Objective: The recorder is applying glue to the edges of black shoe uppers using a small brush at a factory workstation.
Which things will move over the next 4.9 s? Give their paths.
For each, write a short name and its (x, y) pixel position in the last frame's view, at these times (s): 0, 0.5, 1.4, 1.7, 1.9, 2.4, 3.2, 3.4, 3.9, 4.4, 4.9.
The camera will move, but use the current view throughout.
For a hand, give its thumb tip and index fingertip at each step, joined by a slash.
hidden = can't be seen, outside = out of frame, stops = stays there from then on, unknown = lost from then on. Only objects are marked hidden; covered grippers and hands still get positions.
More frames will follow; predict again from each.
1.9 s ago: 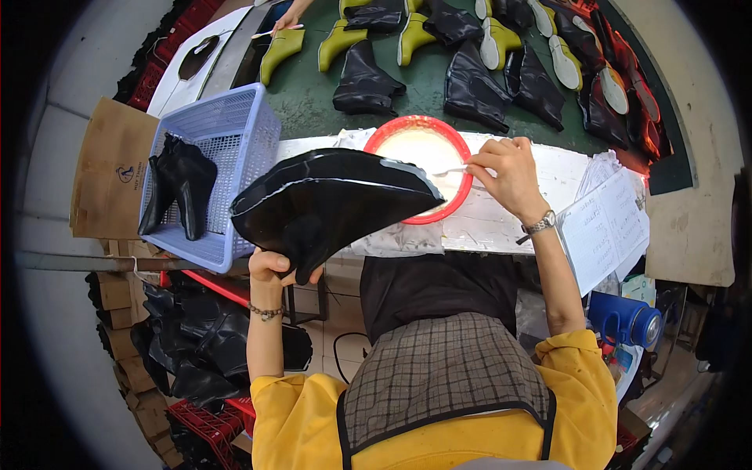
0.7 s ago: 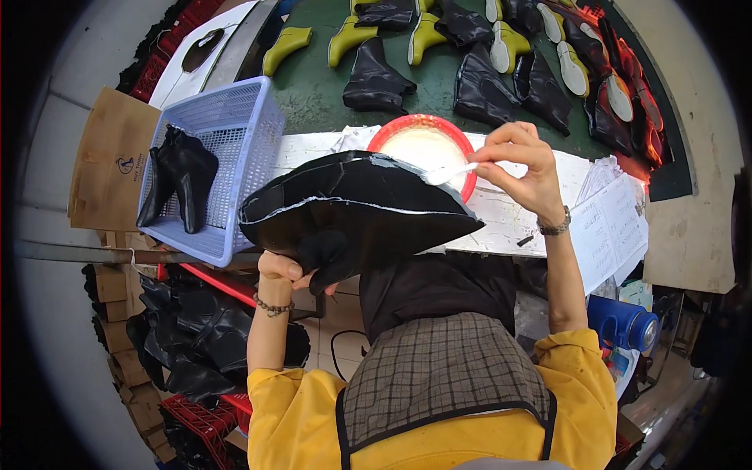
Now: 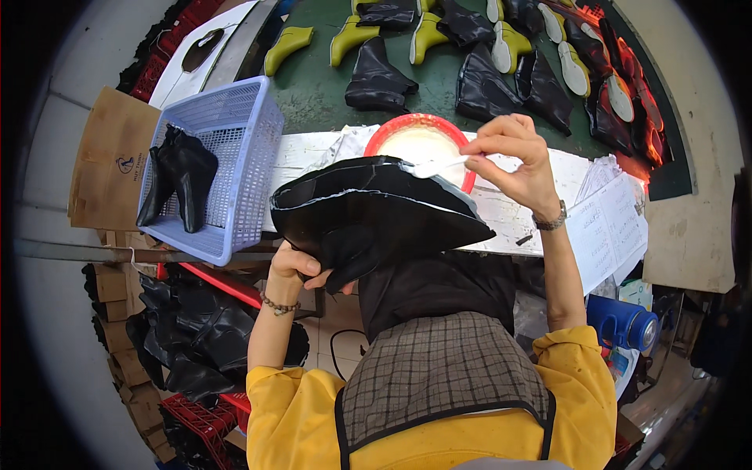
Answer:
white glue toothbrush: (447, 163) (424, 182) (510, 132) (512, 134) (506, 132) (496, 130) (478, 154) (468, 169) (480, 164) (432, 165) (451, 160)
black boot upper: (374, 217) (419, 254) (319, 56) (324, 74) stops
black boot upper: (193, 173) (193, 173) (193, 173) (193, 173) (193, 173) (194, 173) (325, 182) (318, 186) (312, 180) (350, 229) (334, 176)
left hand: (316, 269)/(349, 231) (357, 283)/(389, 267) (310, 70)/(323, 71) (342, 98)/(334, 89) (225, 114)/(199, 100) (177, 171)/(166, 163) (281, 211)/(292, 195) (281, 219)/(290, 206) (313, 165)/(303, 155) (356, 214)/(352, 199) (340, 156)/(315, 132)
right hand: (470, 164)/(469, 155) (449, 174)/(445, 162) (504, 153)/(505, 146) (509, 156)/(509, 151) (507, 156)/(504, 154) (492, 151)/(491, 151) (493, 159)/(491, 152) (479, 170)/(481, 163) (491, 176)/(494, 169) (453, 167)/(449, 157) (468, 169)/(467, 159)

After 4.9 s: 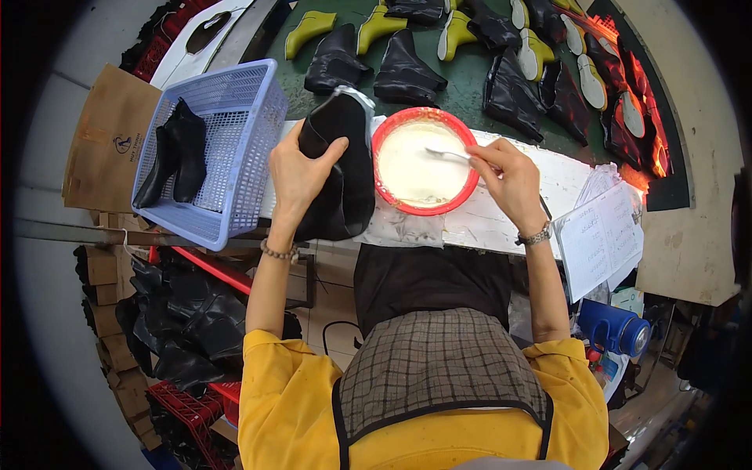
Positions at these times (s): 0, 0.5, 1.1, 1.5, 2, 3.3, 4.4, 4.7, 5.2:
white glue toothbrush: (455, 156) (471, 161) (442, 145) (437, 155) (458, 159) (451, 163) (497, 123) (491, 123) (506, 130)
black boot upper: (337, 164) (331, 156) (368, 159) (354, 125) (346, 122) (392, 208) (342, 54) outside (360, 9)
black boot upper: (189, 149) (189, 149) (189, 149) (189, 149) (189, 149) (189, 149) (189, 149) (189, 149) (196, 132)
left hand: (345, 144)/(321, 119) (318, 203)/(315, 150) (323, 222)/(347, 184) (331, 185)/(328, 150) (318, 172)/(323, 140) (335, 217)/(340, 197) (332, 85)/(333, 63) (351, 14)/outside (194, 110)/(181, 102)
right hand: (471, 167)/(470, 157) (486, 166)/(489, 163) (462, 154)/(462, 146) (461, 169)/(462, 153) (474, 170)/(473, 164) (476, 168)/(474, 155) (499, 142)/(495, 142) (498, 145)/(494, 145) (506, 149)/(501, 148)

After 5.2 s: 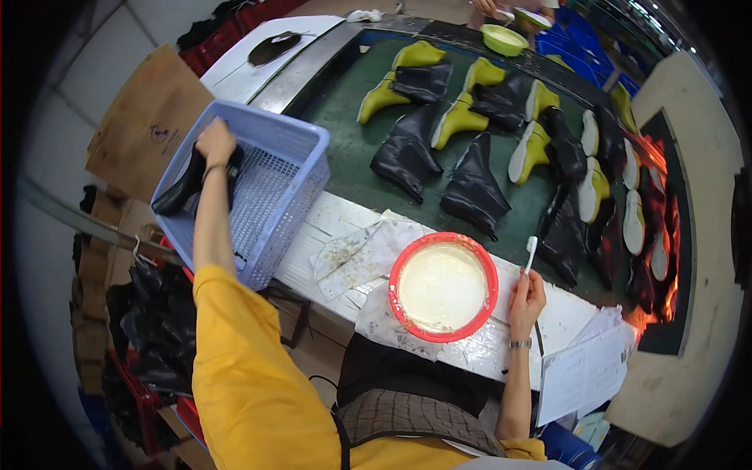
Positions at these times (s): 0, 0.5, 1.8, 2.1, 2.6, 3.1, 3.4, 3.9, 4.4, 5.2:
white glue toothbrush: (530, 256) (529, 247) (481, 296) (453, 297) (463, 296) (486, 297) (484, 294) (475, 279) (438, 335) (467, 299)
black boot upper: (228, 170) (207, 218) (344, 325) (357, 344) (368, 304) (364, 266) (350, 267) (402, 286) (406, 260) (355, 311)
left hand: (232, 134)/(222, 120) (209, 181)/(180, 171) (360, 279)/(364, 258) (380, 316)/(381, 304) (372, 238)/(364, 215) (336, 311)/(348, 240) (339, 292)/(330, 237) (371, 330)/(359, 285) (382, 283)/(373, 246) (289, 314)/(303, 270)
right hand: (524, 275)/(520, 271) (524, 266)/(521, 262) (496, 307)/(499, 296) (472, 307)/(474, 297) (475, 312)/(478, 303) (496, 306)/(501, 302) (491, 310)/(496, 303) (487, 301)/(495, 291) (458, 344)/(463, 334) (481, 311)/(486, 301)

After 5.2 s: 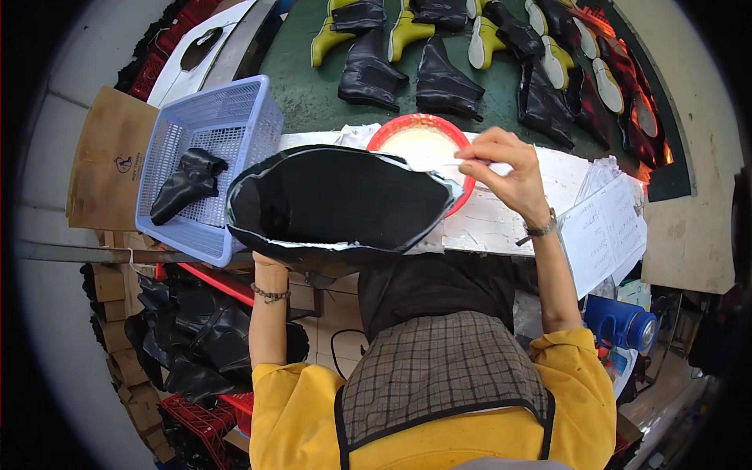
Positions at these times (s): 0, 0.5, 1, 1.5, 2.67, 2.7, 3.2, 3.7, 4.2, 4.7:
white glue toothbrush: (444, 162) (442, 165) (459, 171) (452, 168) (444, 160) (448, 162) (501, 130) (509, 140) (515, 144) (508, 136)
black boot upper: (337, 208) (353, 213) (356, 209) (369, 214) (398, 226) (398, 224) (318, 48) (303, 35) (317, 23) (326, 26)
left hand: (284, 249)/(283, 200) (287, 248)/(284, 196) (297, 263)/(306, 211) (310, 267)/(329, 219) (328, 269)/(364, 222) (325, 267)/(359, 218) (304, 71)/(312, 70) (308, 40)/(298, 37) (296, 23)/(286, 2) (204, 182)/(173, 198)
right hand: (464, 170)/(464, 159) (466, 171)/(466, 161) (479, 167)/(478, 161) (475, 171)/(473, 159) (460, 162)/(457, 150) (462, 164)/(460, 152) (504, 150)/(503, 151) (507, 158)/(509, 170) (511, 163)/(513, 165) (511, 157)/(512, 162)

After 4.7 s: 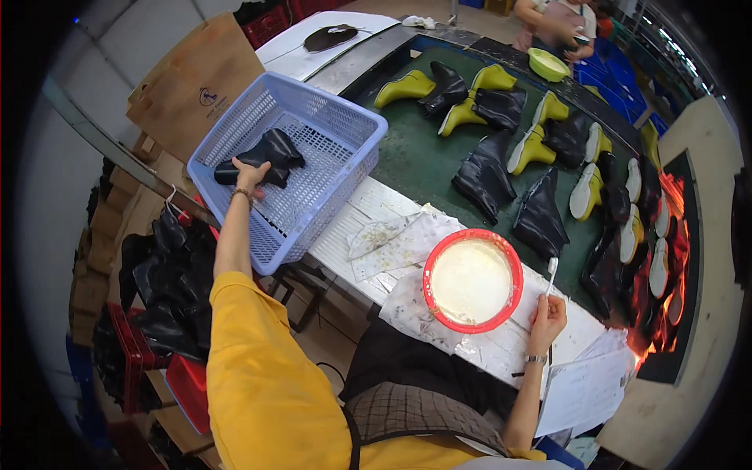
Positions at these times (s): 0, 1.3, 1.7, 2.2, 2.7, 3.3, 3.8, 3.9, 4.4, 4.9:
white glue toothbrush: (551, 277) (556, 271) (510, 290) (506, 290) (481, 300) (494, 266) (512, 289) (510, 294) (482, 293) (491, 284)
black boot upper: (264, 160) (376, 250) (377, 234) (381, 292) (404, 306) (392, 309) (399, 240) (394, 240) (418, 256) (437, 255)
left hand: (267, 164)/(230, 158) (350, 240)/(363, 215) (402, 242)/(381, 180) (398, 276)/(404, 259) (418, 280)/(419, 265) (411, 287)/(416, 270) (381, 290)/(384, 208) (363, 292)/(381, 219) (375, 300)/(389, 237) (394, 307)/(387, 231)
right hand: (544, 296)/(543, 301) (551, 291)/(543, 297) (520, 300)/(522, 299) (516, 303)/(521, 295) (495, 313)/(500, 305) (513, 284)/(514, 278) (521, 303)/(525, 300) (521, 303)/(525, 301) (501, 304)/(504, 297) (508, 299)/(516, 290)

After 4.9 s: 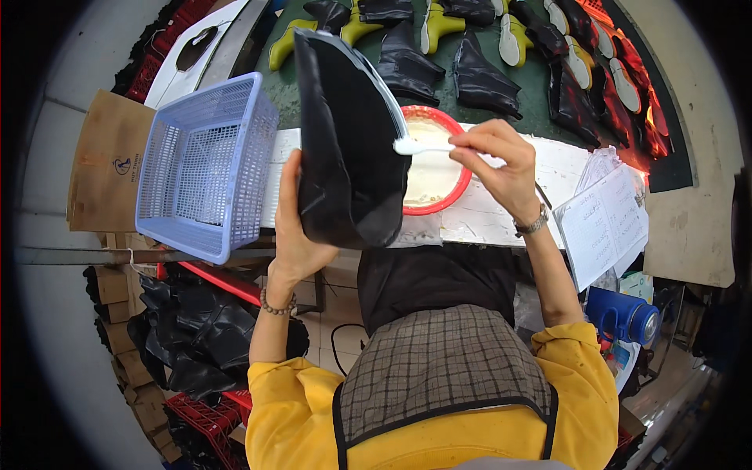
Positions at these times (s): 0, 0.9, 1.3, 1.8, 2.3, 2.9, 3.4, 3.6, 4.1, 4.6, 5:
white glue toothbrush: (428, 148) (452, 142) (447, 156) (417, 148) (393, 157) (449, 131) (413, 183) (490, 116) (495, 133) (486, 133) hidden
black boot upper: (350, 147) (334, 195) (331, 209) (378, 223) (403, 236) (346, 149) (330, 136) (298, 113) (307, 88) (298, 120) (298, 120)
lavender plastic basket: (207, 166) (207, 166) (207, 166) (207, 166) (207, 166) (207, 166) (207, 166) (207, 166) (207, 166) (204, 145) (74, 328)
left hand: (351, 224)/(290, 152) (294, 263)/(301, 205) (274, 267)/(289, 212) (300, 273)/(334, 222) (316, 283)/(361, 230) (339, 225)/(320, 163) (332, 191)/(305, 145) (309, 138)/(297, 119) (333, 96)/(309, 98) (190, 154)/(174, 137) unknown
right hand: (456, 154)/(458, 140) (471, 148)/(474, 144) (466, 157)/(467, 148) (444, 146)/(441, 138) (425, 148)/(421, 135) (471, 145)/(468, 129) (446, 181)/(444, 172) (493, 142)/(488, 141) (506, 146)/(501, 145) (500, 143)/(497, 144) (488, 136)/(485, 134)

